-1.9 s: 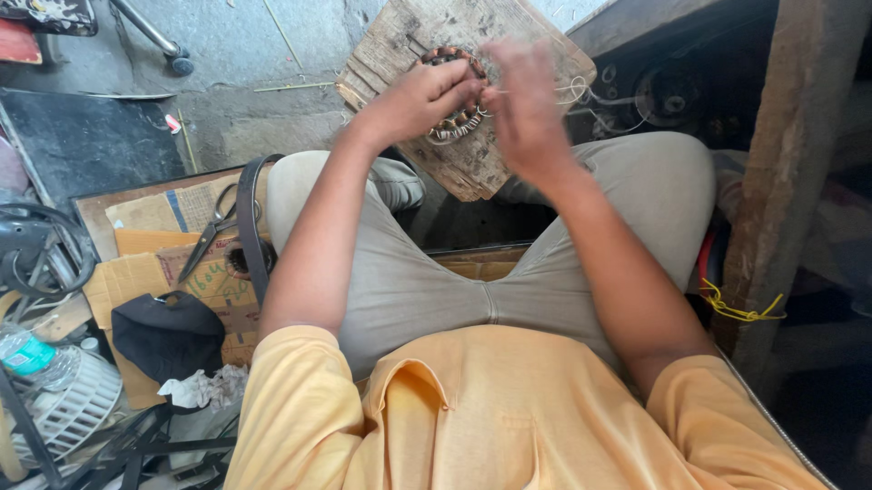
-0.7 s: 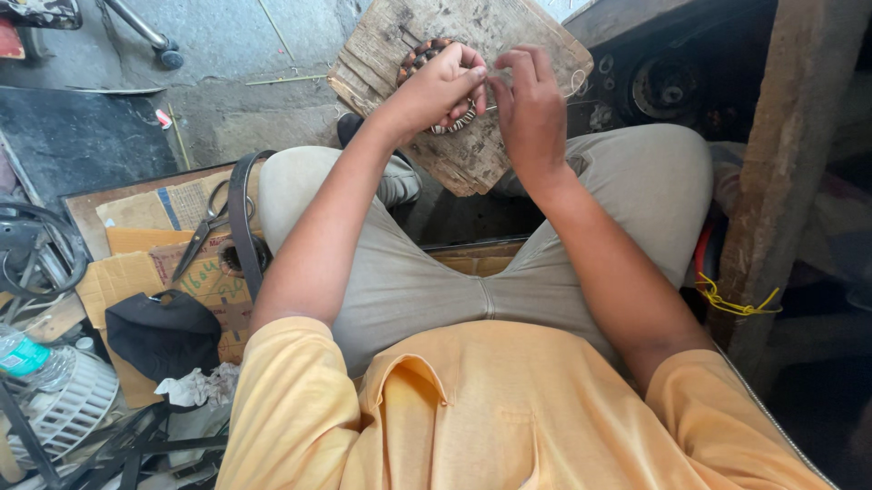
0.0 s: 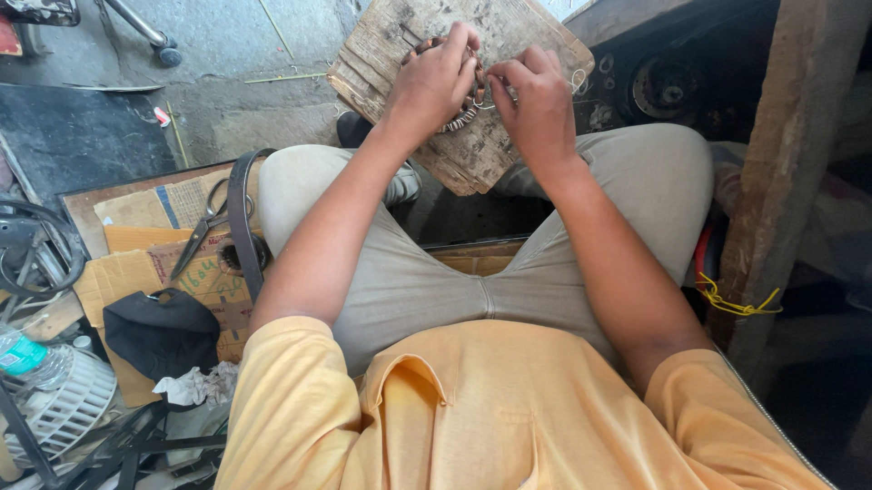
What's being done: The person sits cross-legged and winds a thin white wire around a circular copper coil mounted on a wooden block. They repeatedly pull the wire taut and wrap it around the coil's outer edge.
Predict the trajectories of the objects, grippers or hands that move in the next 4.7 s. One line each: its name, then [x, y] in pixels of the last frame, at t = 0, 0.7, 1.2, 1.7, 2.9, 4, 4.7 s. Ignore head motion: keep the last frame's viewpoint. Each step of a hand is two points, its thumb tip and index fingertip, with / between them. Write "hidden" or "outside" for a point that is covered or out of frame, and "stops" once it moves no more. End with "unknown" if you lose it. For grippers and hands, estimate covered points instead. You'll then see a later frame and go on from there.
thin white string: [485, 82] [490, 105] [483, 105] [480, 103] [426, 86] [420, 58] [485, 101]
left hand: [472, 61]/[468, 47] [465, 72]/[458, 65] [463, 88]/[461, 79] [468, 92]/[467, 84] [360, 16]/[335, 20] outside [464, 98]/[458, 82]
right hand: [493, 81]/[493, 74] [501, 112]/[500, 100] [491, 112]/[491, 101] [489, 109]/[491, 99] [486, 109]/[492, 98] [496, 101]/[504, 96] [499, 91]/[510, 93]

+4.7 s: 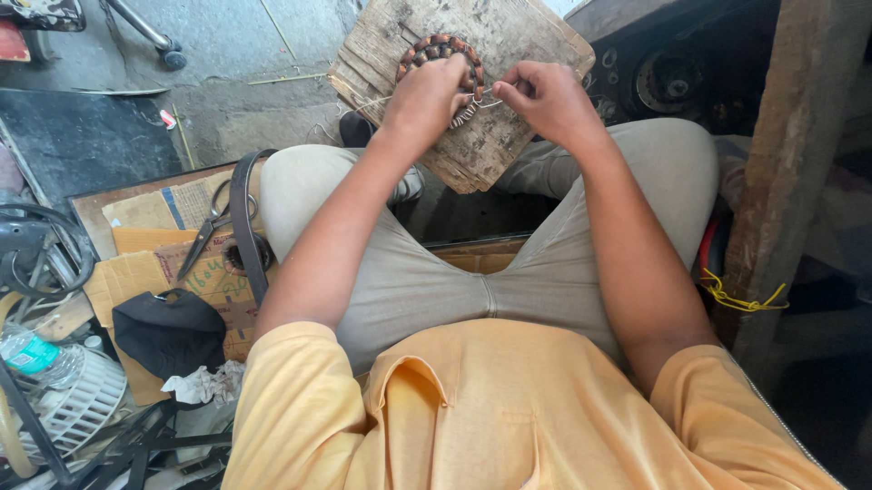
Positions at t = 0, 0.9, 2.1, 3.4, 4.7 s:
thin white string: [484, 98] [488, 92] [440, 82] [418, 85] [529, 55]
left hand: [463, 96]/[456, 79] [449, 89]/[439, 76] [384, 42]/[371, 23] [365, 82]/[356, 81] unknown
right hand: [497, 88]/[508, 90] [515, 59]/[503, 83] [501, 89]/[502, 79] [470, 104]/[474, 88] [606, 60]/[636, 27]

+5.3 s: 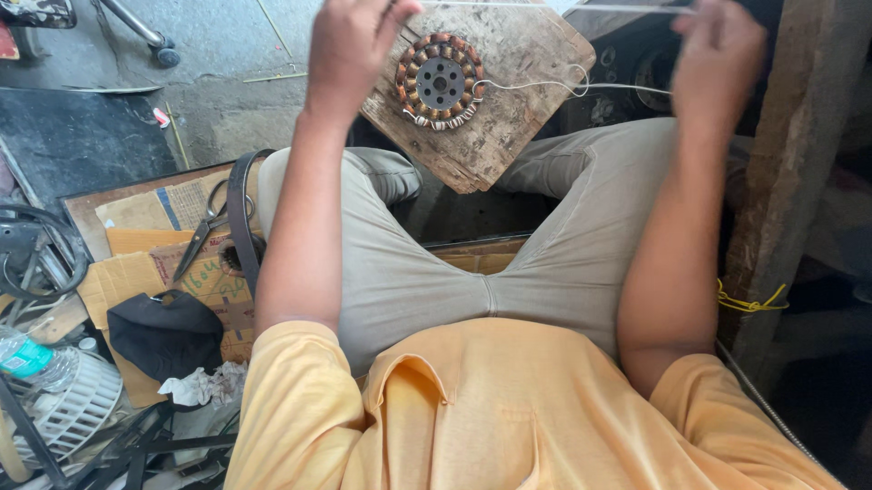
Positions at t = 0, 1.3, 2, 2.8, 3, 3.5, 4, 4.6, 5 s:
thin white string: [586, 54] [569, 89] [496, 79] [507, 14] [499, 81] [525, 45] [522, 46] [527, 48] [563, 56]
left hand: [420, 12]/[409, 6] [353, 19]/[340, 21] [430, 50]/[413, 52] [411, 35]/[402, 34] [430, 25]/[421, 26] [452, 12]/[451, 4] [453, 26]/[458, 19] [497, 74]/[487, 65] [501, 83]/[493, 64]
right hand: [686, 10]/[663, 27] [697, 5]/[675, 18] [550, 45]/[537, 63] outside [551, 52]/[568, 33] [490, 94]/[492, 79] [480, 103]/[485, 97] [544, 72]/[556, 43] [496, 62]/[488, 48]

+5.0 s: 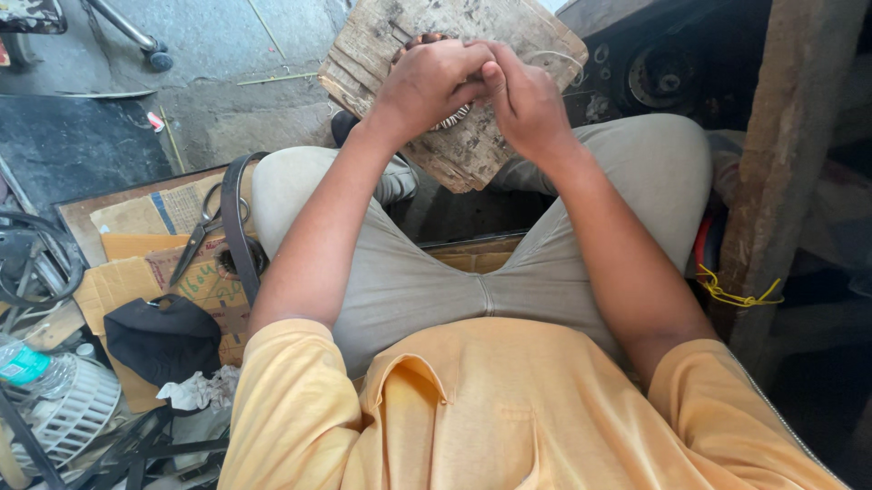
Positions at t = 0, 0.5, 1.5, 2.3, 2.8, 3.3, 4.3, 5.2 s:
thin white string: [552, 54] [494, 98] [483, 97] [484, 98] [486, 98] [479, 100] [473, 97] [401, 84]
left hand: [491, 82]/[483, 64] [483, 69]/[480, 59] [483, 56]/[463, 60] [469, 63]/[463, 60] [462, 75]/[457, 67] [459, 86]/[464, 79] [457, 91]/[457, 84] [220, 1]/outside
right hand: [485, 61]/[478, 47] [498, 75]/[507, 68] [490, 66]/[492, 58] [490, 78]/[492, 70] [506, 99]/[505, 88] [498, 100]/[496, 90] [484, 103]/[485, 93] [497, 91]/[502, 81]

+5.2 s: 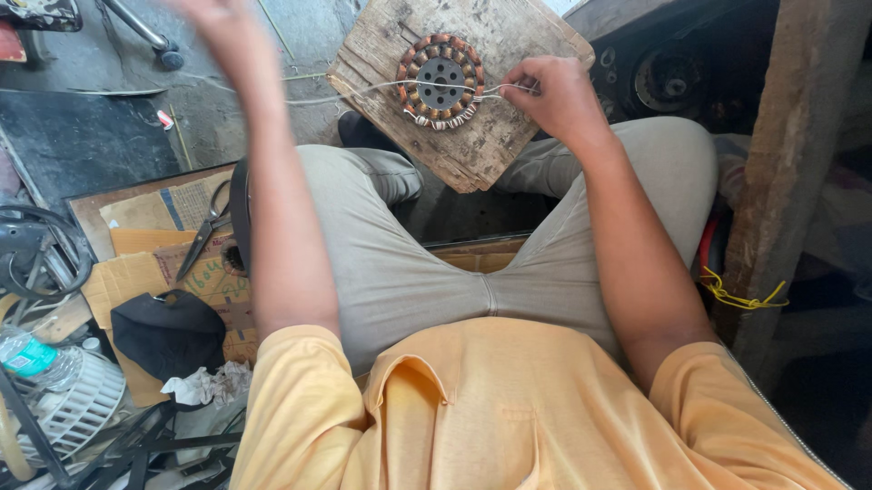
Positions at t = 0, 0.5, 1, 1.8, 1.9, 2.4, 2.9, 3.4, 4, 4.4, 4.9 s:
thin white string: [409, 83] [479, 92] [420, 74] [385, 64] [399, 70] [483, 92] [394, 55] [430, 79] [445, 86] [422, 75] [443, 79]
left hand: outside [443, 84]/[442, 75] unknown
right hand: [504, 91]/[509, 81] [502, 93]/[509, 82] [503, 92]/[509, 81] [506, 93]/[513, 81] [504, 92]/[510, 82] [502, 96]/[509, 84] [507, 96]/[515, 83] [507, 95]/[514, 83] [503, 95]/[505, 87] [487, 97]/[490, 88] [451, 120]/[446, 100]

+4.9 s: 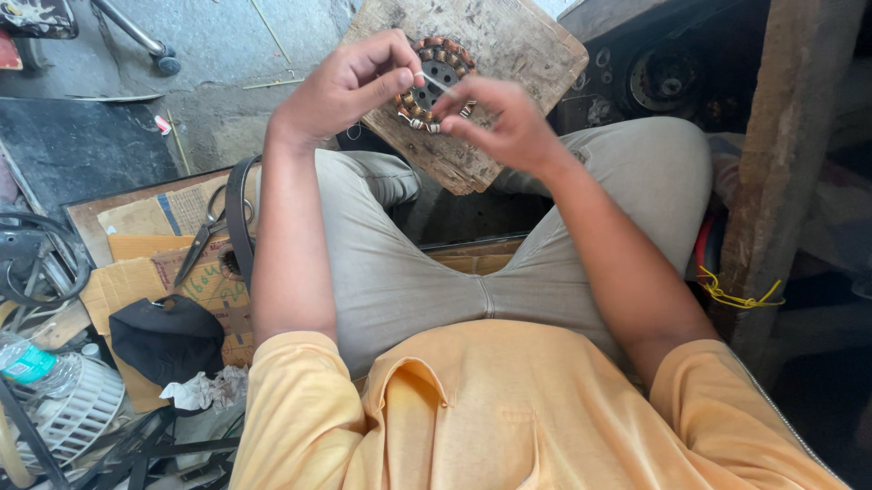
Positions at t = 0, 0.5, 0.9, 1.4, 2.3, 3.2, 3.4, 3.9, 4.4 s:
thin white string: [436, 83] [527, 25] [532, 58] [510, 52] [523, 29] [566, 55] [521, 20] [478, 76] [484, 62]
left hand: [405, 82]/[403, 87] outside [450, 33]/[441, 32] [471, 48]/[472, 36] [437, 44]/[434, 40] [462, 58]/[456, 43] [431, 47]/[423, 38] [461, 63]/[455, 52] [463, 68]/[456, 57]
right hand: [444, 123]/[439, 104] [641, 26]/[631, 32] [638, 52]/[661, 67] [531, 64]/[555, 24] [582, 25]/[573, 29] [483, 72]/[489, 64] [626, 8]/[615, 9] [489, 71]/[486, 71] [506, 63]/[506, 69]

